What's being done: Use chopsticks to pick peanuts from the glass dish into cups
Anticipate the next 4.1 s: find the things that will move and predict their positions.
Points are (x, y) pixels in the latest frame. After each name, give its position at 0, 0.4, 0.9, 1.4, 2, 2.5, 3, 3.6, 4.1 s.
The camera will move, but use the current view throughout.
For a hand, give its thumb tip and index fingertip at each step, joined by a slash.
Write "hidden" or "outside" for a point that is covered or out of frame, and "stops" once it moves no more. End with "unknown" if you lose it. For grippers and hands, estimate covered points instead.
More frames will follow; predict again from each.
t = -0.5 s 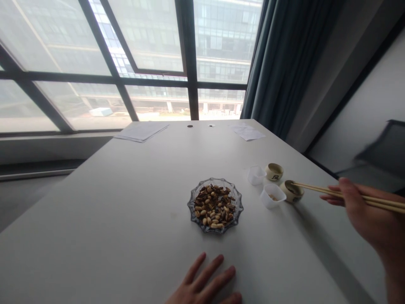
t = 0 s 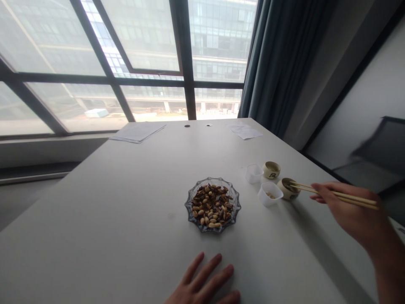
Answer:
pair of wooden chopsticks: (334, 195) (323, 193) (277, 209) (257, 213) (260, 214) (268, 211) (353, 193) (331, 194) (328, 201)
right hand: (313, 186)/(314, 187) (307, 183)/(308, 187) (268, 201)/(262, 206) (249, 208)/(244, 217) (250, 207)/(246, 216) (260, 199)/(254, 205) (341, 175)/(336, 185) (310, 181)/(312, 187) (311, 184)/(306, 188)

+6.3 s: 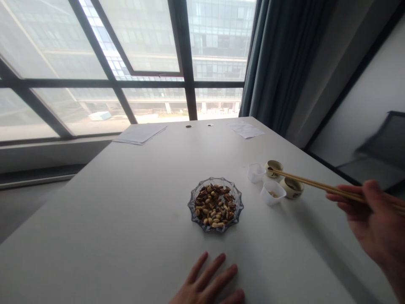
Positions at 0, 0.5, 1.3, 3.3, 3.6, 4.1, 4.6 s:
pair of wooden chopsticks: (342, 193) (372, 217) (250, 219) hidden (348, 212) (308, 210) (264, 208)
right hand: (356, 179)/(343, 189) (360, 199)/(352, 204) (240, 216)/(235, 225) unknown

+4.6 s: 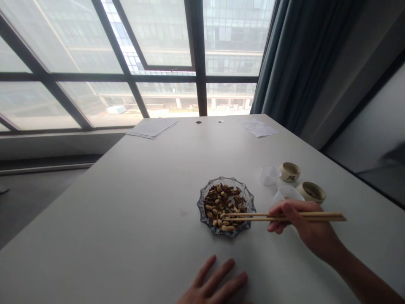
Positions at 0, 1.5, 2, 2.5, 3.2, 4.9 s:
pair of wooden chopsticks: (283, 217) (284, 206) (378, 206) (396, 227) (275, 217) (397, 230)
right hand: (279, 201)/(270, 216) (288, 192)/(279, 201) outside/(402, 215) outside/(390, 222) (270, 201)/(263, 214) (404, 216)/(384, 224)

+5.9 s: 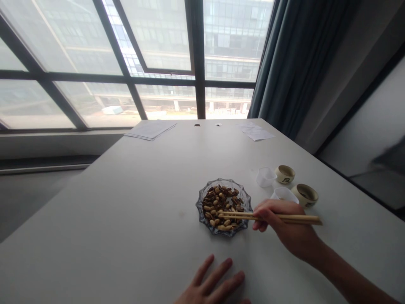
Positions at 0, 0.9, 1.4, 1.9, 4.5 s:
pair of wooden chopsticks: (270, 218) (255, 225) (259, 221) (255, 221) (269, 233)
left hand: outside/(250, 301) outside/(246, 296) outside/(247, 297) outside/(247, 296) (229, 302)/(243, 294)
right hand: (257, 208)/(255, 225) (235, 222)/(247, 239) (238, 215)/(249, 236) (236, 210)/(246, 235) (253, 235)/(250, 234)

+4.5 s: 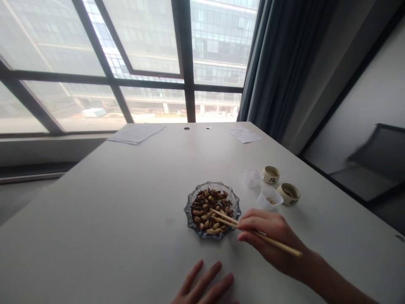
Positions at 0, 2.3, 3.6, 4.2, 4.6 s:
pair of wooden chopsticks: (254, 233) (263, 220) (382, 222) (380, 236) (352, 222)
right hand: (239, 237)/(236, 236) (249, 207)/(247, 227) (382, 201)/(358, 210) (371, 214)/(357, 219) (353, 205)/(335, 210)

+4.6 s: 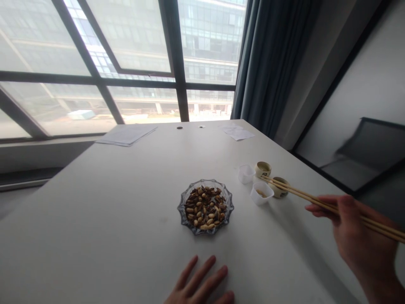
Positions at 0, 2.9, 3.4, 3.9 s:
pair of wooden chopsticks: (334, 209) (343, 217) (349, 220) (345, 216)
right hand: (334, 193)/(319, 199) (339, 199)/(329, 207) (347, 202)/(334, 210) (351, 199)/(334, 208)

